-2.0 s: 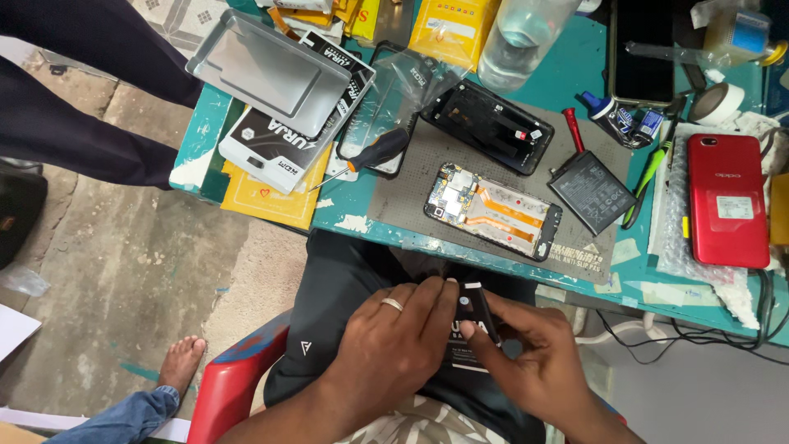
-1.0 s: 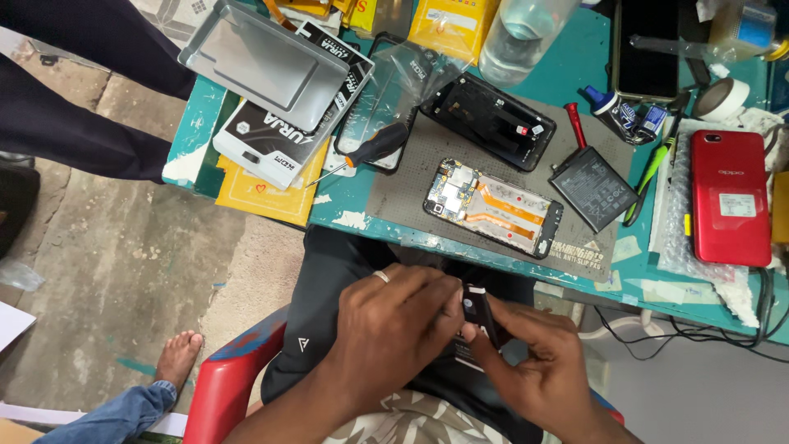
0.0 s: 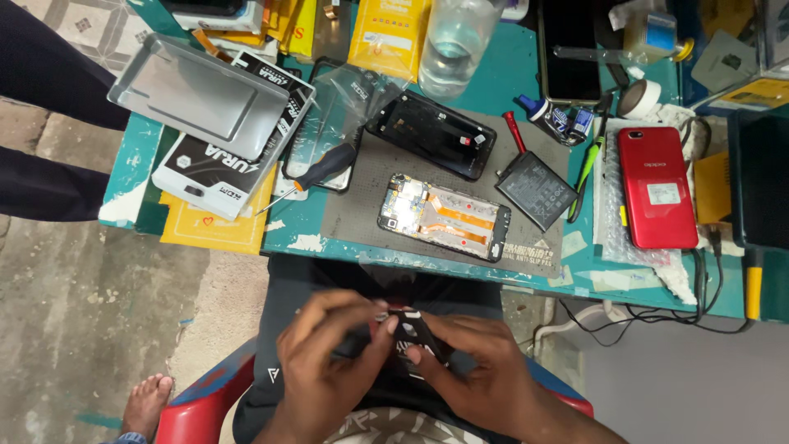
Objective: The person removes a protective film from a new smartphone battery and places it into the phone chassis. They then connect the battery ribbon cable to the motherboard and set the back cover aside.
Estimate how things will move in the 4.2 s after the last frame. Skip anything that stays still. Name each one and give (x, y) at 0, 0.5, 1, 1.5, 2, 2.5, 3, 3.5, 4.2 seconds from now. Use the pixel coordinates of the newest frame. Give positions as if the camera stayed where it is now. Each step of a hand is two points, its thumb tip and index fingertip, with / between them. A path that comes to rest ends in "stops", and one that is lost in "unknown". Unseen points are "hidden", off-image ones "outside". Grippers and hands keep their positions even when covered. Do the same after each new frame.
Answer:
black URJA phone battery: (413, 342) (405, 352) (413, 350) (434, 350) (435, 355) (444, 355) (438, 355) (440, 355) (438, 333)
left hand: (390, 322)/(379, 307) (395, 338)/(396, 328) (403, 345)/(398, 331) (428, 341)/(433, 312) (432, 345)/(436, 312) (443, 358)/(446, 322) (437, 350)/(442, 320) (436, 347)/(442, 315) (432, 337)/(431, 304)
right hand: (410, 355)/(408, 318) (413, 335)/(410, 314) (424, 349)/(422, 334) (447, 320)/(452, 304) (449, 323)/(452, 307) (462, 337)/(461, 318) (449, 331)/(451, 313) (452, 332)/(455, 312) (445, 315)/(450, 300)

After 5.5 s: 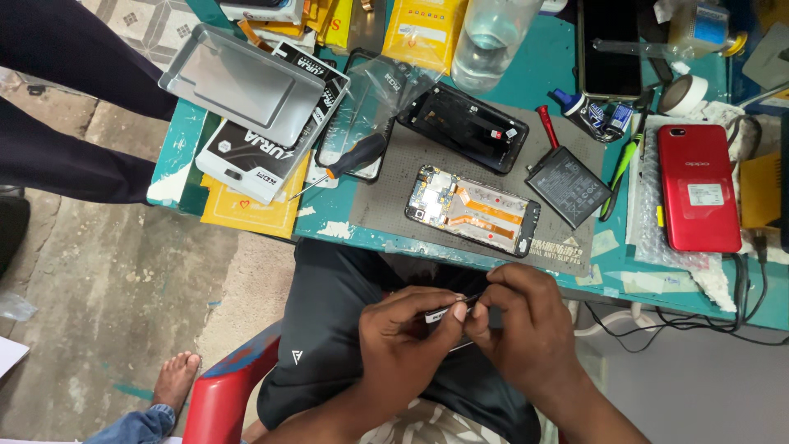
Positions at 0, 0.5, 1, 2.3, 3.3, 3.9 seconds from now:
black URJA phone battery: (459, 321) (455, 324) (461, 325) (467, 297) (476, 302) (482, 310)
left hand: (461, 309)/(459, 297) (446, 303)/(451, 294) (463, 314)/(461, 304) (456, 285)/(454, 273) (479, 313)/(462, 269) (458, 293)/(439, 293)
right hand: (468, 302)/(488, 296) (469, 309)/(466, 294) (464, 308)/(482, 299) (474, 308)/(483, 281) (482, 306)/(495, 280) (484, 310)/(495, 285)

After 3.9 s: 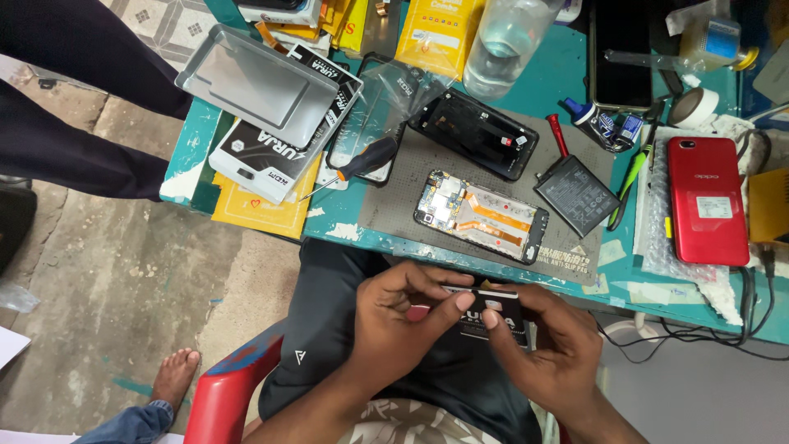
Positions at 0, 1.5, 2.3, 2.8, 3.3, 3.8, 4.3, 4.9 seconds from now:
black URJA phone battery: (487, 317) (471, 331) (478, 325) (483, 297) (502, 282) (498, 239) (495, 238) (500, 244)
open phone chassis with exposed motherboard: (481, 217) (481, 217) (481, 217) (481, 217) (481, 217) (481, 233) stops
left hand: (463, 299)/(444, 298) (464, 304)/(465, 286) (471, 294)/(468, 269) (456, 273)/(440, 259) (459, 298)/(444, 261) (438, 259)/(444, 238) (432, 262)/(446, 240) (443, 250)/(458, 230)
right hand: (488, 317)/(500, 292) (485, 312)/(484, 290) (495, 294)/(490, 282) (451, 321)/(478, 270) (488, 307)/(498, 267) (487, 275)/(489, 240) (488, 276)/(475, 242) (487, 281)/(475, 248)

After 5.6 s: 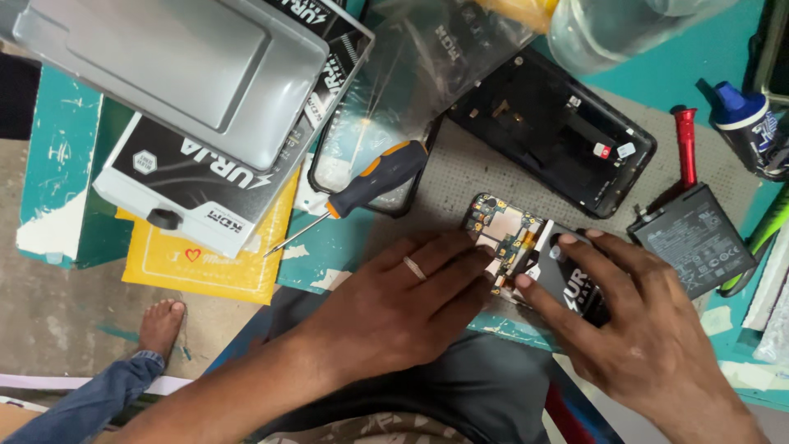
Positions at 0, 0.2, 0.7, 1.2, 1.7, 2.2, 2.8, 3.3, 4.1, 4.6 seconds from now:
black URJA phone battery: (570, 274) (567, 272) (568, 275) (557, 275) (542, 264) (541, 263) (542, 270) (548, 274) (567, 282) (577, 282)
open phone chassis with exposed motherboard: (546, 260) (546, 261) (547, 262) (543, 262) (540, 257) (534, 252) (532, 252) (535, 257) (549, 269) (553, 261)
left hand: (465, 312)/(484, 281) (457, 311)/(483, 278) (463, 308)/(487, 274) (465, 310)/(486, 273) (461, 309)/(484, 271) (457, 307)/(490, 271) (471, 308)/(483, 277) (468, 314)/(482, 269) (458, 324)/(490, 283) (512, 287)/(508, 262)
right hand: (555, 323)/(523, 283) (577, 328)/(529, 288) (586, 334)/(534, 288) (567, 329)/(529, 281) (569, 298)/(524, 258) (548, 297)/(517, 267) (563, 299)/(522, 263) (546, 308)/(521, 269) (593, 347)/(611, 304) (593, 332)/(623, 299)

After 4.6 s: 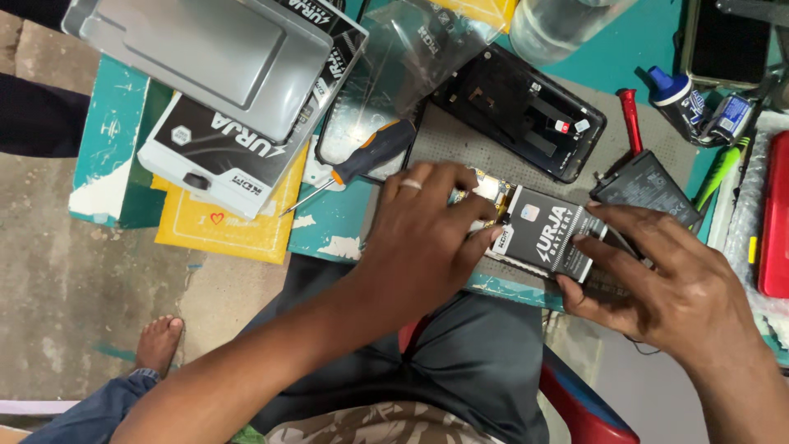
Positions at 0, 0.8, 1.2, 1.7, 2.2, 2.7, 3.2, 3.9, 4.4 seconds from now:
black URJA phone battery: (546, 232) (549, 235) (552, 235) (549, 235) (551, 234) (548, 235) (539, 236) (522, 236) (517, 237)
open phone chassis with exposed motherboard: (528, 227) (532, 230) (533, 230) (532, 231) (531, 231) (528, 230) (517, 227) (505, 223) (500, 219)
left hand: (490, 236)/(485, 216) (504, 224)/(490, 219) (504, 223)/(487, 216) (503, 224)/(487, 220) (500, 224)/(487, 219) (503, 224)/(487, 220) (452, 282)/(471, 238) (452, 276)/(469, 236) (457, 269)/(467, 235)
right hand: (566, 281)/(588, 247) (564, 281)/(575, 248) (570, 289)/(579, 252) (568, 290)/(576, 255) (572, 286)/(579, 251) (561, 291)/(574, 255) (557, 293)/(567, 257) (530, 271)/(503, 234) (533, 254)/(488, 219)

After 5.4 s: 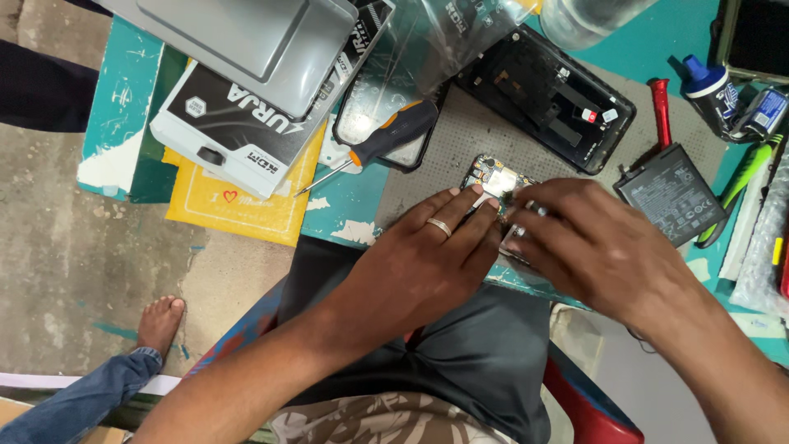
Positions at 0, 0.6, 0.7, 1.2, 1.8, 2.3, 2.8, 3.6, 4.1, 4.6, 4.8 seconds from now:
black URJA phone battery: (540, 229) (552, 232) (551, 233) (559, 230) (554, 231) (557, 228) (555, 230) (556, 236) (560, 236) (571, 218) (587, 241)
open phone chassis with exposed motherboard: (528, 213) (537, 218) (537, 218) (541, 218) (537, 220) (537, 217) (538, 220) (538, 223) (541, 226) (552, 205) (565, 228)
left hand: (478, 254)/(490, 222) (477, 258)/(492, 224) (476, 260)/(490, 226) (469, 266)/(486, 225) (475, 269)/(493, 230) (477, 264)/(502, 222) (483, 265)/(501, 242) (480, 264)/(510, 231) (464, 266)/(487, 236) (480, 225)/(513, 193) (485, 253)/(514, 224)
right hand: (523, 251)/(523, 211) (549, 282)/(546, 230) (553, 283)/(548, 231) (559, 295)/(584, 265) (517, 259)/(514, 214) (518, 252)/(526, 209) (525, 258)/(528, 208) (519, 260)/(525, 215) (540, 284)/(559, 230) (562, 253)/(582, 200) (606, 269)/(602, 224)

